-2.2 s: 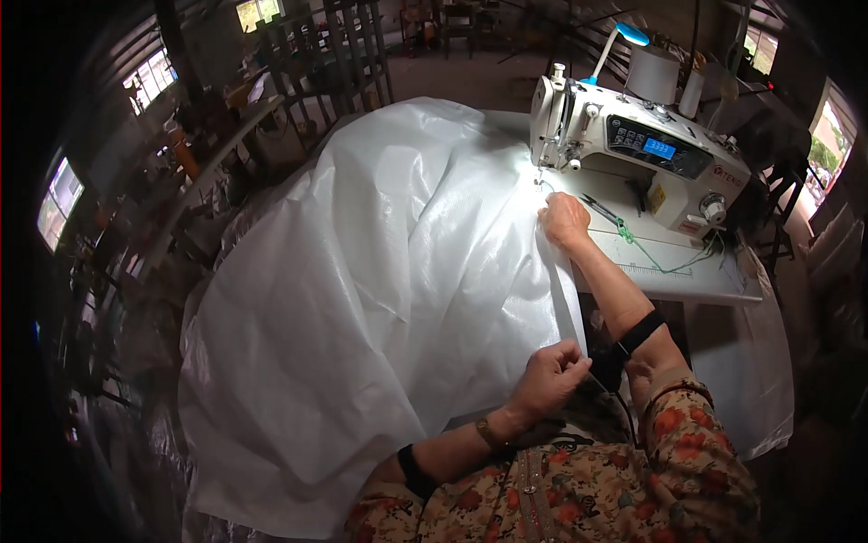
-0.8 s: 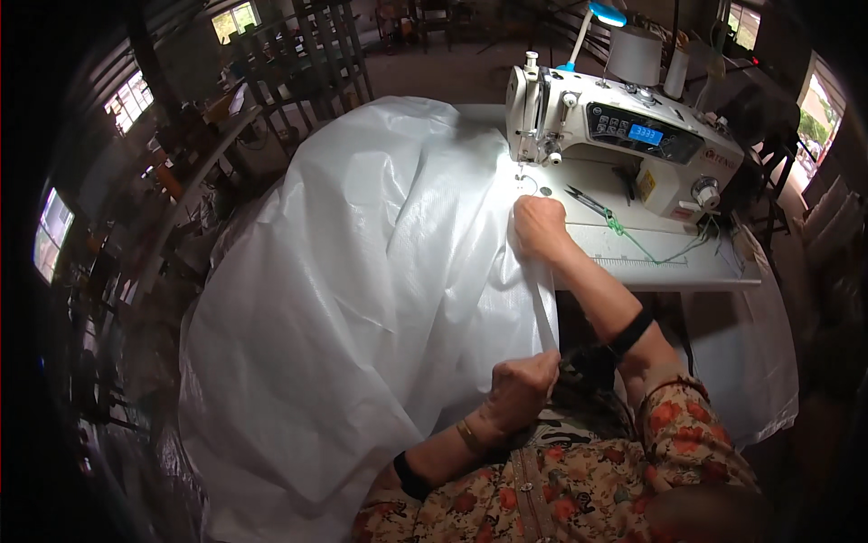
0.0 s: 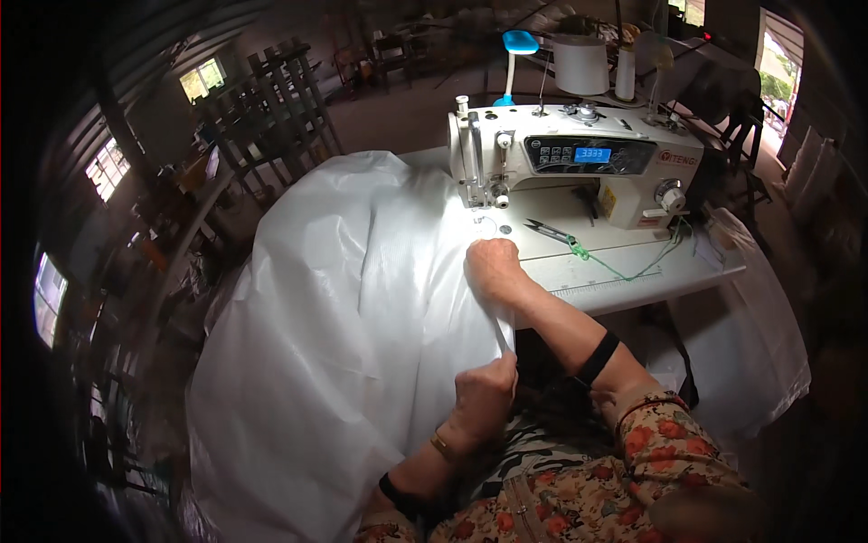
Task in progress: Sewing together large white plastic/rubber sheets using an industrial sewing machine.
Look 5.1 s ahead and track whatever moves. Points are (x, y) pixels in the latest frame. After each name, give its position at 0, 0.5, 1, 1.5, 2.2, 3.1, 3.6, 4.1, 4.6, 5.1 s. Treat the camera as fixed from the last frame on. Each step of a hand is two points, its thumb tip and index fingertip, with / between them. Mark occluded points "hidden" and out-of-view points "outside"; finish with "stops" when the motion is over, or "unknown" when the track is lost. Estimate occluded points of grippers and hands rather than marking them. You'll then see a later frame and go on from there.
large white plastic sheeting: (346, 333) (339, 352) (333, 345) (339, 342) (342, 339) (344, 331) (336, 341) (341, 328) (324, 343) (318, 363)
left hand: (515, 368)/(507, 373) (517, 332)/(518, 341) (494, 333)/(490, 336) (507, 350)/(504, 354) (521, 393)/(516, 391) (498, 368)/(494, 366) (493, 375)/(489, 370) (484, 397)/(485, 389) (482, 360)/(477, 356) (475, 280)/(463, 277)
right hand: (481, 265)/(482, 263) (495, 257)/(501, 250) (472, 352)/(462, 354) (497, 269)/(506, 276) (502, 304)/(506, 296) (482, 278)/(484, 280) (485, 280)/(487, 272) (486, 291)/(486, 286) (488, 276)/(488, 268) (497, 262)/(502, 265)

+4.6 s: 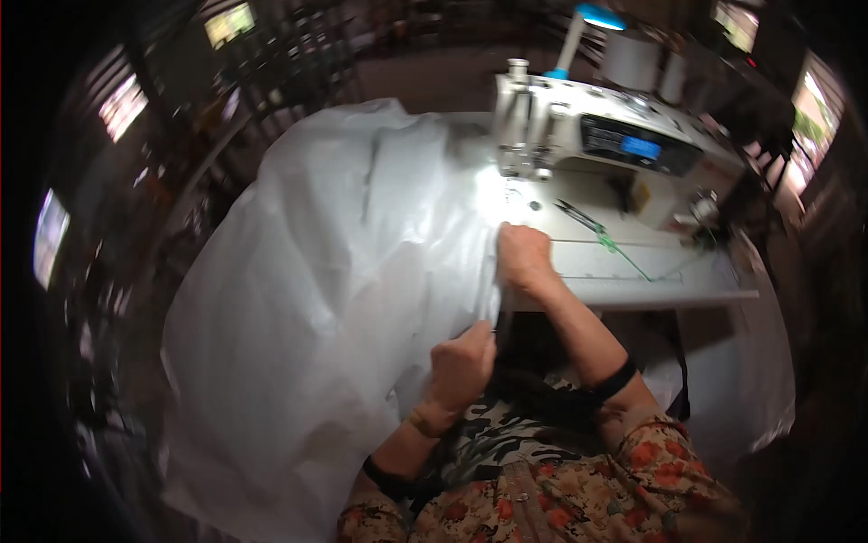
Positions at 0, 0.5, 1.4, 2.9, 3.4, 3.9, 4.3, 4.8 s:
large white plastic sheeting: (325, 299) (315, 319) (329, 280) (345, 271) stops
left hand: (492, 338)/(487, 333) (497, 253)/(484, 248) (482, 233)/(479, 207) (500, 256)/(505, 238) (502, 275)/(507, 255) (508, 296)/(516, 272) (509, 298)/(516, 272) (504, 272)/(507, 249)
right hand: (507, 251)/(508, 243) (520, 239)/(524, 242) (516, 247)/(519, 249) (510, 286)/(509, 269) (514, 303)/(510, 286) (528, 315)/(524, 304) (521, 243)/(516, 229) (514, 230)/(513, 219)

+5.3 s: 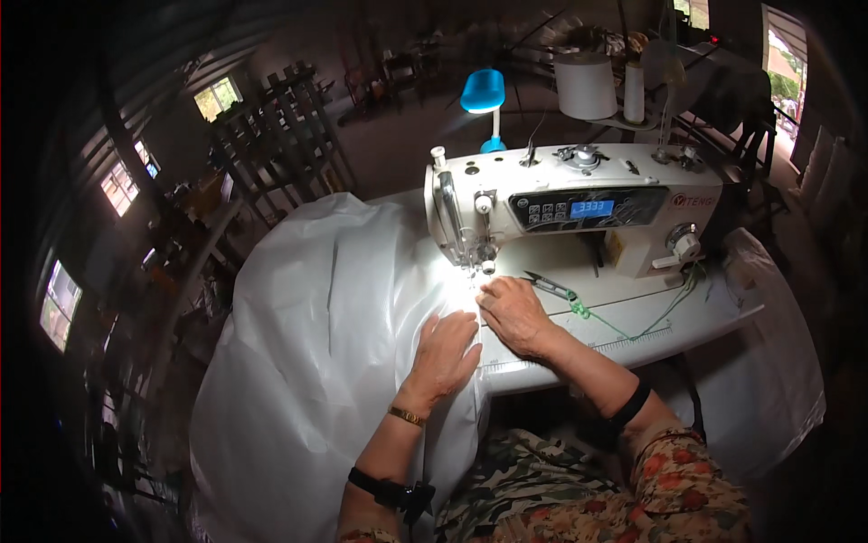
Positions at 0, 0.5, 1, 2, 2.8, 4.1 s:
left hand: (476, 349)/(475, 327) (480, 350)/(477, 325) (476, 329)/(473, 309) (462, 332)/(469, 319) (454, 324)/(461, 312) (455, 311)/(462, 299)
right hand: (484, 311)/(482, 302) (487, 313)/(483, 302) (486, 309)/(482, 297) (483, 328)/(478, 317) (482, 311)/(477, 302) (481, 307)/(481, 298)

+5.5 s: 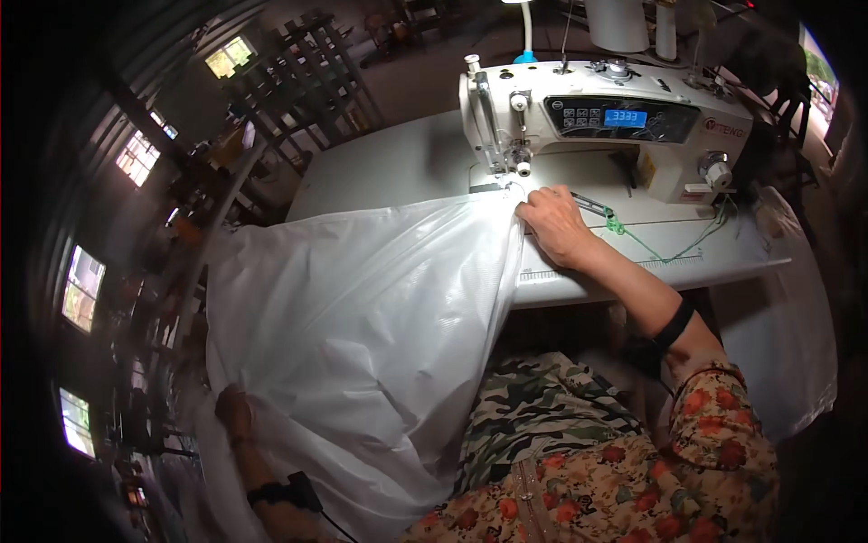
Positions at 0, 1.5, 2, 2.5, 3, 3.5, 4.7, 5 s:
large white plastic sheeting: (346, 346) (328, 364) (283, 338) (346, 376) (384, 369) (380, 373) (388, 375) (390, 367)
left hand: (247, 395)/(240, 383) (216, 453)/(192, 431) unknown
right hand: (526, 224)/(522, 219) (431, 368)/(451, 328) (448, 421)/(451, 434) (484, 401)/(478, 415) (567, 379)/(581, 391) (470, 380)/(472, 379) (509, 456)/(527, 446) (516, 475)/(515, 465)

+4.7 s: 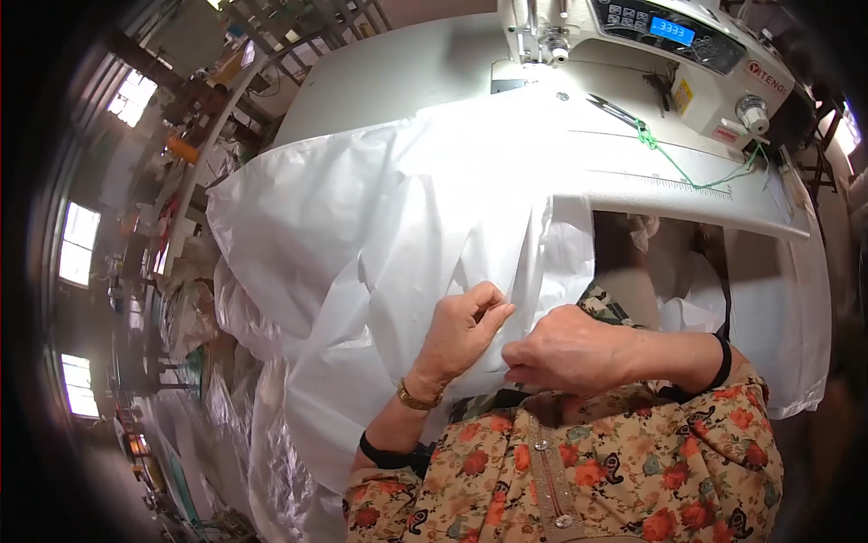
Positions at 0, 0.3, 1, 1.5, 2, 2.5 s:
large white plastic sheeting: (387, 271) (389, 263) (399, 257) (407, 242) (397, 248) (405, 242)
left hand: (503, 306)/(496, 315) (506, 305)/(505, 305) (512, 284)/(501, 291) (498, 266)/(498, 267) (542, 288)/(533, 297) (530, 290)/(528, 295)
right hand: (518, 376)/(537, 366) (521, 399)/(521, 387) (511, 408)/(516, 392) (488, 336)/(480, 323) (569, 277)/(573, 276) (531, 339)/(544, 333)

